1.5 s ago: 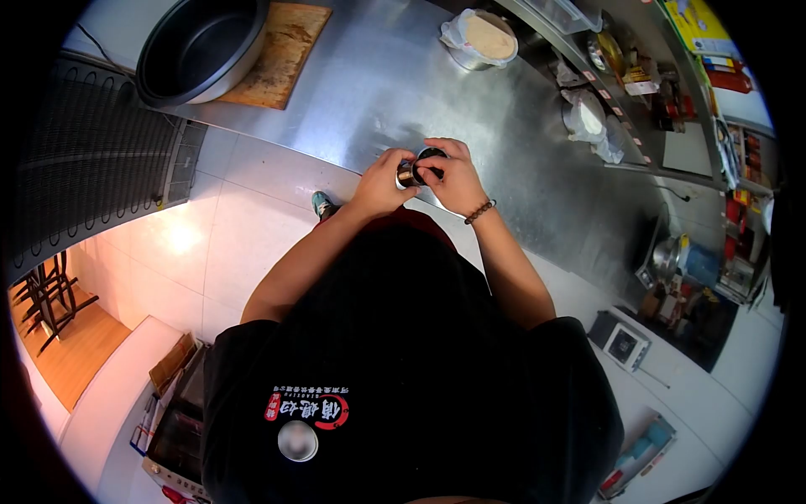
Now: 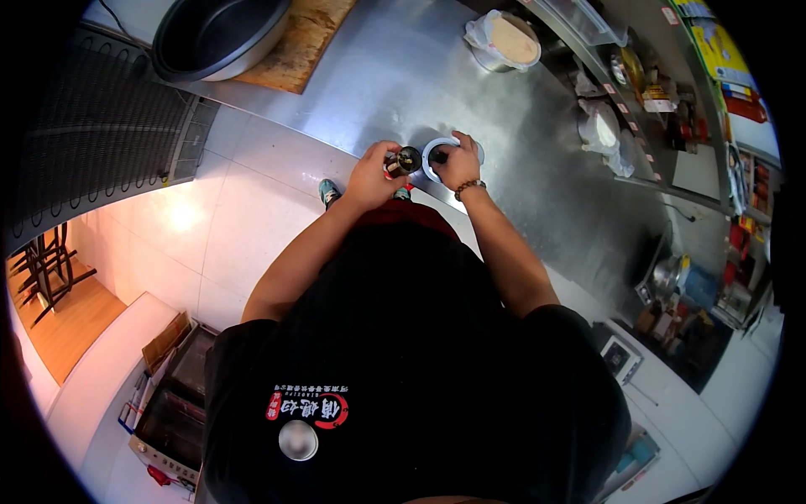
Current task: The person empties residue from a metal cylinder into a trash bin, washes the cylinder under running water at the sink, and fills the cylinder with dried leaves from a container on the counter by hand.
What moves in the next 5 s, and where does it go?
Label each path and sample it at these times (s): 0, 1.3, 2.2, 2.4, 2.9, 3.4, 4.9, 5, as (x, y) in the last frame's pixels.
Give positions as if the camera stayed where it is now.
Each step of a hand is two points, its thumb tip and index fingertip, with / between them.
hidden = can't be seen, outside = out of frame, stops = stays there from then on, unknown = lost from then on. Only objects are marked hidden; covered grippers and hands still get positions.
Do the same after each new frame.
small metal cylinder: (402, 163) (418, 161) (421, 164) (420, 165) (414, 167) (406, 164) stops
left hand: (407, 178)/(396, 146) (418, 176)/(413, 145) (429, 180)/(425, 147) (427, 181)/(423, 147) (423, 184)/(414, 150) (413, 178)/(403, 147) (409, 180)/(397, 150) (407, 180)/(396, 150)
right hand: (434, 167)/(435, 151) (447, 154)/(452, 147) (438, 167)/(438, 161) (438, 166)/(439, 159) (433, 167)/(437, 162) (445, 170)/(456, 163) (445, 162)/(446, 155) (445, 163)/(446, 155)

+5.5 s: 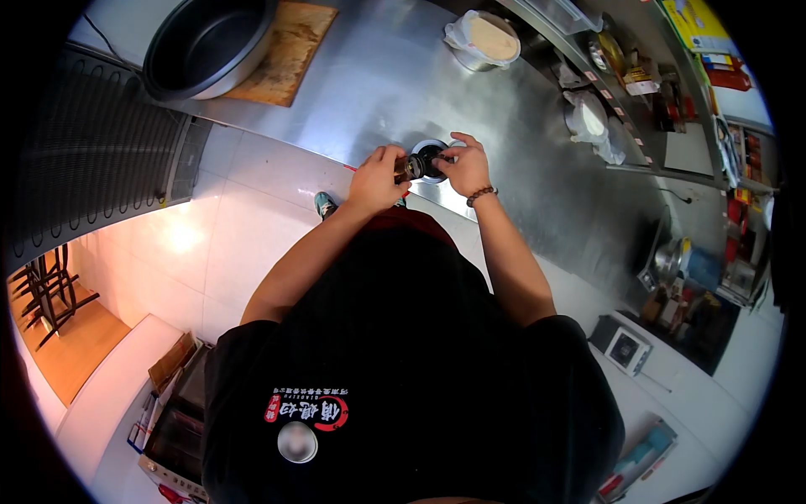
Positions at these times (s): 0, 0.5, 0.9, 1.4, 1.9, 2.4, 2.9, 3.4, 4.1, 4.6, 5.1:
right hand: (436, 163)/(443, 156) (421, 168)/(425, 161) (422, 168)/(423, 163) (435, 157)/(435, 151) (422, 169)/(426, 152) (419, 164)/(422, 152) (422, 166)/(423, 158) (416, 172)/(418, 164) (418, 169)/(417, 163) (422, 164)/(416, 160) (418, 170)/(412, 160)

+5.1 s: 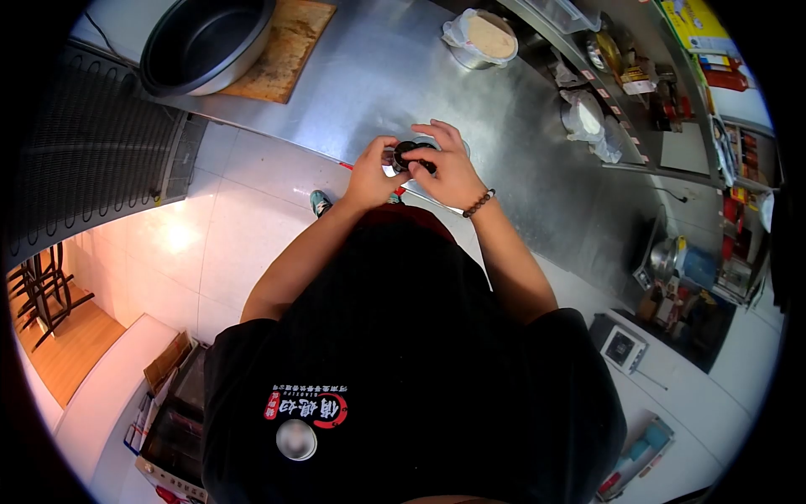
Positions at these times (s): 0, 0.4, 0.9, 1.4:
right hand: (417, 166)/(410, 156) (439, 161)/(439, 152) (426, 167)/(437, 164) (427, 166)/(435, 159)

